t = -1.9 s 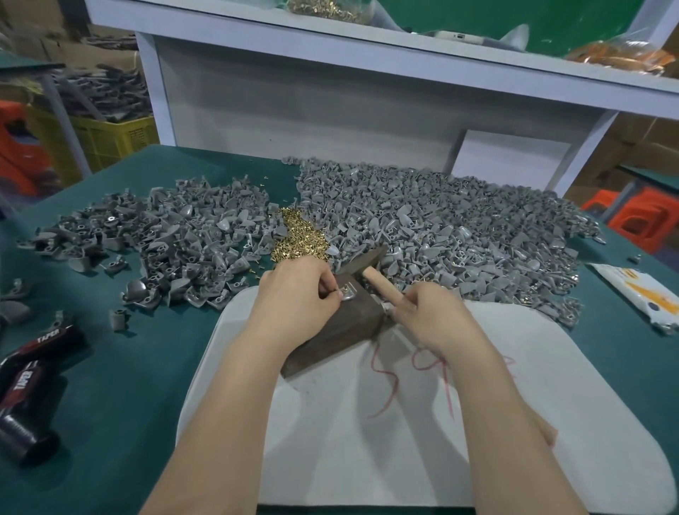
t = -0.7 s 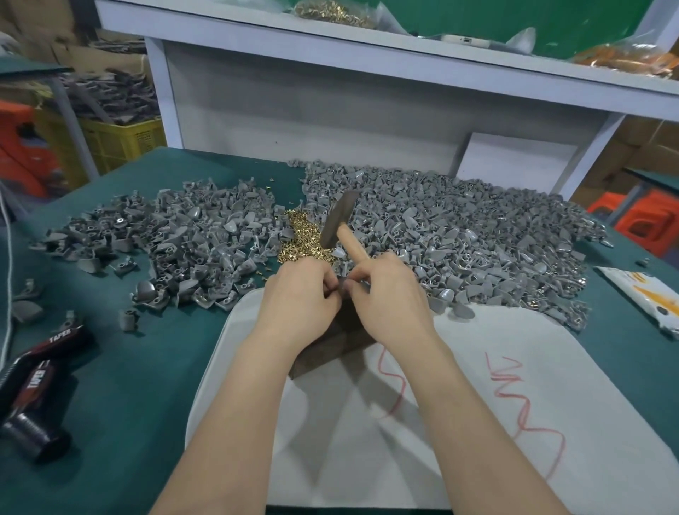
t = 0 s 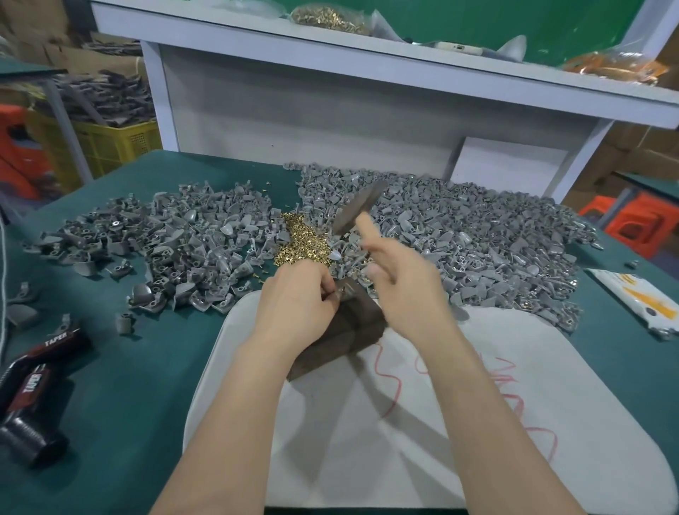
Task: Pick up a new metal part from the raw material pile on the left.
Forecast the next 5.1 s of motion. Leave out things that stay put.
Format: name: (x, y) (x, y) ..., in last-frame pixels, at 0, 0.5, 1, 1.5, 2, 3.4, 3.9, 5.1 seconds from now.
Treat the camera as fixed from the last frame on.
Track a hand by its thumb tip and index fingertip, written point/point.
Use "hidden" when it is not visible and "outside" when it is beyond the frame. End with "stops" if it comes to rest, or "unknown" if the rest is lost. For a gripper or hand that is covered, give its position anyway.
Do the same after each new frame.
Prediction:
wooden-handled hammer: (368, 228) (382, 286) (403, 241) (385, 280) (391, 287) (462, 351) stops
small grey metal part: hidden hidden hidden hidden hidden hidden (282, 230) (350, 287)
left hand: (336, 290)/(335, 294) (337, 289)/(334, 296) (335, 288)/(334, 296) (330, 291)/(333, 295) (334, 281)/(337, 287) (215, 253)/(209, 236) (280, 234)/(282, 223) (351, 284)/(358, 281)
right hand: (369, 264)/(356, 241) (396, 307)/(369, 263) (413, 283)/(387, 233) (399, 305)/(372, 263) (390, 300)/(394, 293) (282, 260)/(276, 252) (289, 231)/(288, 219) (377, 273)/(374, 270)

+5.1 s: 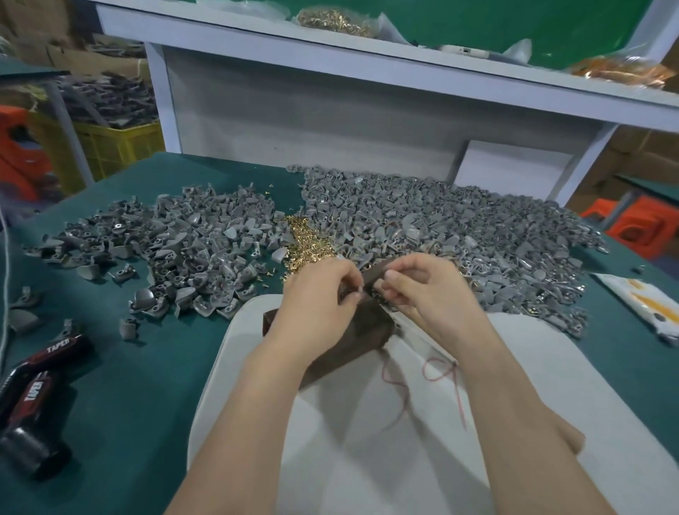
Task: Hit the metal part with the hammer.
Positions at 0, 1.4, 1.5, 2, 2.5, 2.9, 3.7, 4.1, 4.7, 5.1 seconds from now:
wooden-handled hammer: (467, 346) (467, 346) (467, 346) (467, 346) (467, 346) (467, 346) (413, 265) (380, 247) (356, 255) (356, 254)
small grey metal part: (359, 292) (345, 296) (344, 295) (342, 294) (342, 293) (341, 296) (347, 298) (345, 296) stops
left hand: (359, 289)/(367, 287) (340, 297)/(344, 293) (341, 294)/(340, 294) stops
right hand: (385, 278)/(383, 275) (350, 293)/(347, 291) (349, 291)/(345, 292) (345, 291)/(345, 294) (349, 289)/(344, 293) (346, 287)/(341, 289) (419, 292)/(413, 247) (351, 288)/(351, 284) (347, 287)/(340, 285) (348, 290)/(338, 283)

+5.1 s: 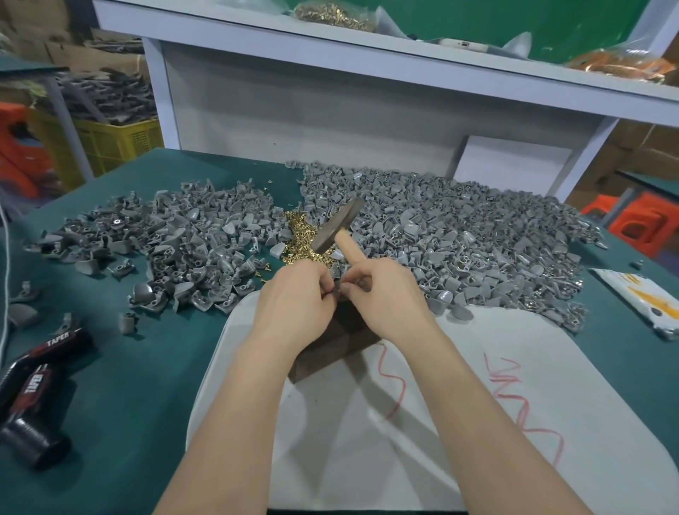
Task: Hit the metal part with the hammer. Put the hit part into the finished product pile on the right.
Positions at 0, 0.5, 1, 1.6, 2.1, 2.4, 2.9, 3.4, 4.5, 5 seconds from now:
wooden-handled hammer: (350, 247) (395, 250) (380, 281) (376, 285) (389, 277) (445, 336) stops
small grey metal part: (337, 290) (342, 292) (342, 295) (342, 294) (344, 288) (350, 272) hidden hidden hidden hidden
small grey metal part: hidden hidden hidden hidden hidden hidden hidden (280, 221) (260, 228) (237, 223)
left hand: (335, 288)/(332, 292) (334, 288)/(332, 293) (332, 288)/(332, 290) (333, 286)/(332, 289) (339, 284)/(338, 288) (343, 272)/(350, 271) (203, 242)/(198, 227) (275, 224)/(285, 213) (266, 226)/(265, 221) (244, 220)/(244, 218)
right hand: (344, 284)/(335, 277) (406, 291)/(388, 235) (396, 303)/(361, 259) (390, 310)/(349, 264) (390, 288)/(384, 269) (354, 264)/(349, 255) (272, 261)/(269, 241) (281, 220)/(283, 221) (287, 272)/(283, 266) (284, 265)/(280, 259)

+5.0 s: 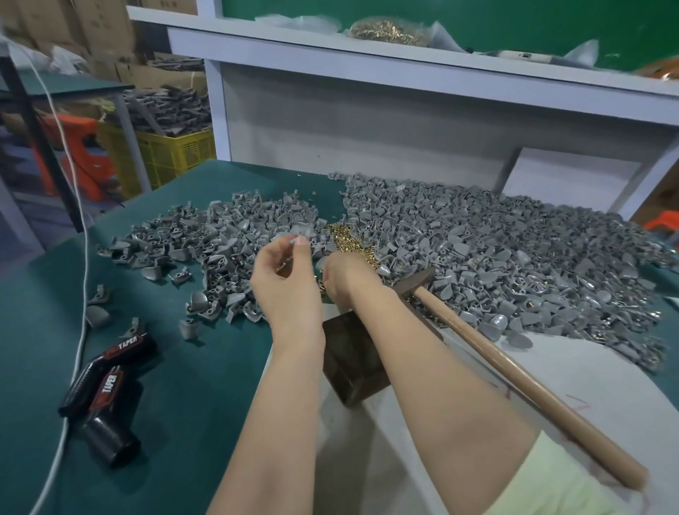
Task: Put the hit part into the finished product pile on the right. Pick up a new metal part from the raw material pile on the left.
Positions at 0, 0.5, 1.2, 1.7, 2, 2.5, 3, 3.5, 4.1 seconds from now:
small grey metal part: (294, 239) (275, 244) (380, 262) (401, 302) (407, 291) (396, 315) stops
left hand: (299, 236)/(300, 235) (274, 241)/(276, 242) (374, 259)/(378, 260) (403, 302)/(402, 293) (405, 291)/(410, 295) (394, 312)/(396, 314) stops
right hand: (330, 278)/(325, 272) (337, 292)/(328, 281) (379, 244)/(375, 242) (410, 302)/(406, 285) (408, 292)/(405, 280) (400, 306)/(395, 310) (406, 299)/(395, 298) (402, 303)/(397, 302) (399, 300)/(398, 310)

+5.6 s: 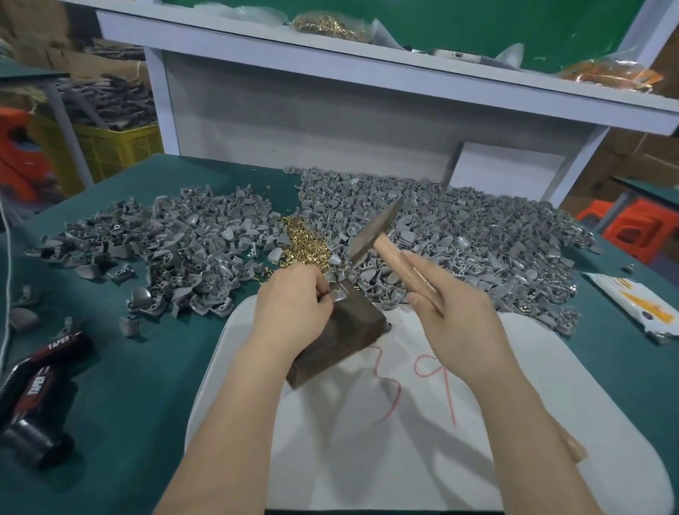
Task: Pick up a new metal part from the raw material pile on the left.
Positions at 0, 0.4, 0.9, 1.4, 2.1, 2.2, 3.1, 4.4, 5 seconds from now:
wooden-handled hammer: (396, 259) (377, 281) (397, 244) (372, 281) (381, 288) (455, 347) stops
small grey metal part: (338, 293) (336, 295) (338, 292) (334, 295) (340, 279) (342, 268) hidden hidden hidden
small grey metal part: hidden hidden hidden hidden hidden hidden hidden (235, 233) (350, 289)
left hand: (329, 290)/(328, 292) (329, 292)/(330, 293) (330, 291)/(328, 296) (329, 291)/(326, 290) (331, 273)/(338, 271) (335, 273)/(342, 270) (223, 256)/(217, 240) (242, 229)/(235, 225) (345, 285)/(353, 283)
right hand: (410, 293)/(401, 245) (396, 317)/(374, 264) (413, 299)/(397, 242) (401, 311)/(372, 259) (376, 270)/(380, 255) (345, 266)/(341, 259) (270, 247)/(265, 248) (284, 241)/(280, 240) (388, 272)/(381, 267)

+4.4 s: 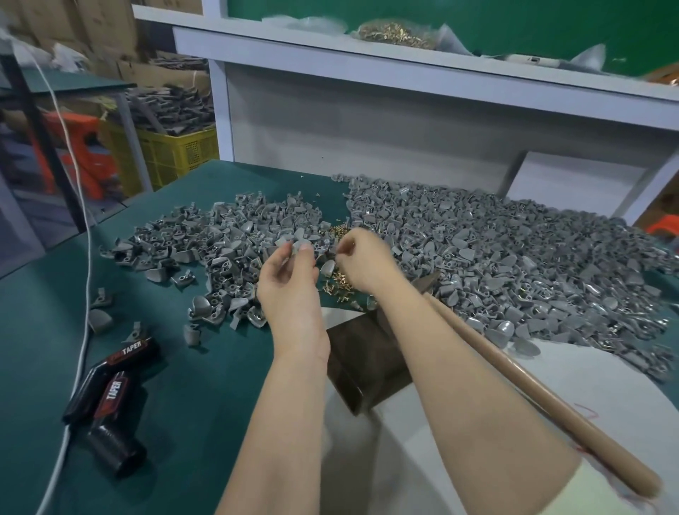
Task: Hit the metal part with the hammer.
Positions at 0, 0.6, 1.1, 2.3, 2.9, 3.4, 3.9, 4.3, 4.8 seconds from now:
wooden-handled hammer: (509, 367) (509, 367) (509, 367) (509, 367) (509, 367) (509, 367) (509, 367) (509, 367) (526, 385)
small grey metal part: (298, 246) (414, 311) (403, 317) (408, 320) (403, 320) stops
left hand: (306, 243)/(298, 239) (407, 306)/(418, 306) (404, 316)/(406, 316) (400, 316)/(402, 320) stops
right hand: (339, 254)/(335, 253) (455, 295)/(449, 290) (403, 312)/(401, 313) (417, 306)/(405, 298) (407, 313)/(402, 314) (407, 306)/(402, 310) (414, 308)/(403, 301) (405, 311)/(404, 313) (411, 308)/(404, 302)

